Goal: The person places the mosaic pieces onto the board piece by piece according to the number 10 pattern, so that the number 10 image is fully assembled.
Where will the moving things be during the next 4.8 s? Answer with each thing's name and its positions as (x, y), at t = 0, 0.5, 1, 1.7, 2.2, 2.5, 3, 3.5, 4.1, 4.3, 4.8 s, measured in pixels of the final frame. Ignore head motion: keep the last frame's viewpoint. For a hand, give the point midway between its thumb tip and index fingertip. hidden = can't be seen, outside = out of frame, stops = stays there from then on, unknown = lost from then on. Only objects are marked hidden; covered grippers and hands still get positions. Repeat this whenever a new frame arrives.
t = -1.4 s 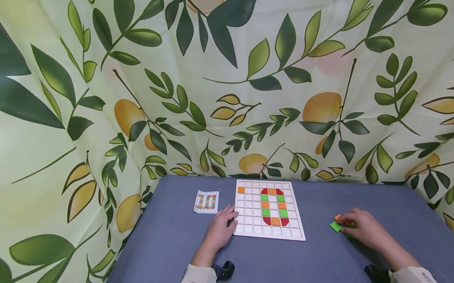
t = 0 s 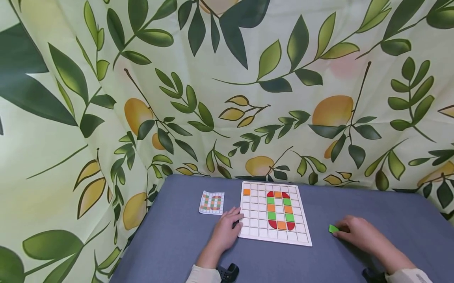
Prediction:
green square tile: (333, 230) (288, 199) (257, 193) stops
orange square tile: (348, 224) (348, 224) (348, 224) (348, 224) (348, 224) (348, 224) (348, 224) (348, 224) (345, 225) (343, 223) (274, 201)
right hand: (338, 235) (293, 204) (261, 197) (256, 195) (258, 195) (272, 193) (346, 215) (352, 228) (347, 227) (344, 225) (277, 205)

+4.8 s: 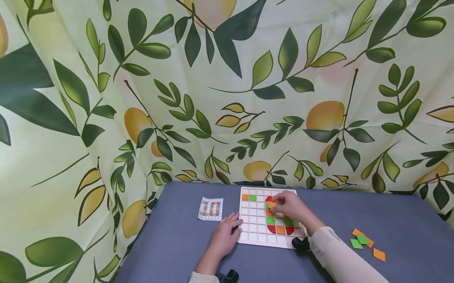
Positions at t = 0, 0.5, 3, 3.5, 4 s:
orange square tile: (272, 205) (253, 203) stops
green square tile: (362, 240) (362, 240) hidden (359, 237) (355, 231)
right hand: (275, 209) (255, 206) unknown

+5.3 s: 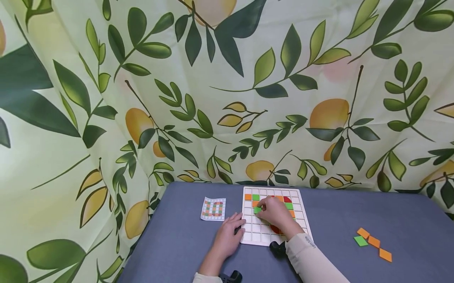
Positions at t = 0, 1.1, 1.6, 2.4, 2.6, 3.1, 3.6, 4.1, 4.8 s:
orange square tile: (363, 233) (363, 233) (363, 233) (363, 233) (360, 232) (354, 229) (353, 229) (317, 218) (257, 218)
right hand: (260, 214) (259, 215) (295, 215) (362, 232) (362, 234) (360, 232) (359, 233) (323, 222) (258, 222)

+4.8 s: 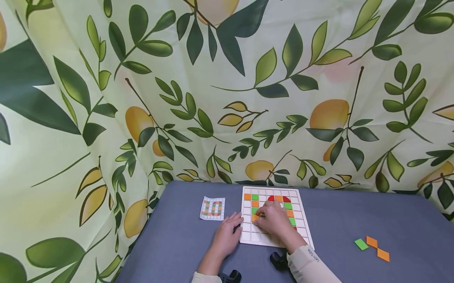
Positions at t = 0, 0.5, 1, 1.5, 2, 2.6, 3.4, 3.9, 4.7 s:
green square tile: (361, 244) (361, 244) (361, 244) (361, 244) (361, 244) (358, 239) (340, 228) (263, 224) (255, 227)
right hand: (258, 221) (257, 221) (264, 220) (328, 224) (363, 245) (360, 242) (340, 232) (264, 230) (256, 230)

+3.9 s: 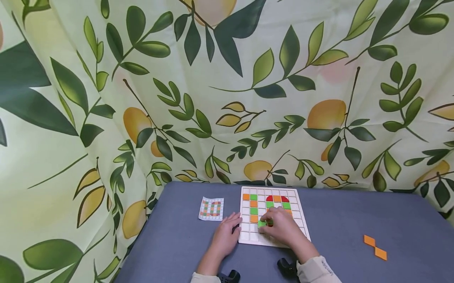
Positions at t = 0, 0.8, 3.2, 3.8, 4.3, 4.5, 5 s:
orange square tile: (370, 241) (370, 241) (344, 231) (267, 227) (264, 228) stops
right hand: (263, 230) (255, 230) (346, 237) (269, 231) (264, 232) (264, 231) (288, 228)

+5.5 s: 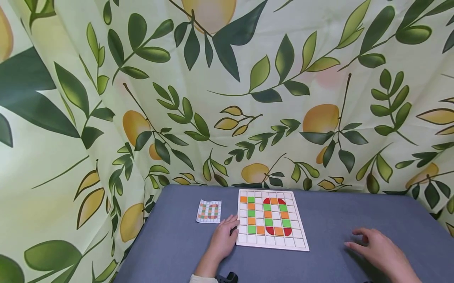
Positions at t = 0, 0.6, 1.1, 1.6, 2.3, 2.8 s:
orange square tile: (366, 252) (364, 250) (360, 249) (344, 240) (249, 228) hidden
right hand: (353, 245) (363, 260) (361, 255) (344, 246) (251, 232) unknown

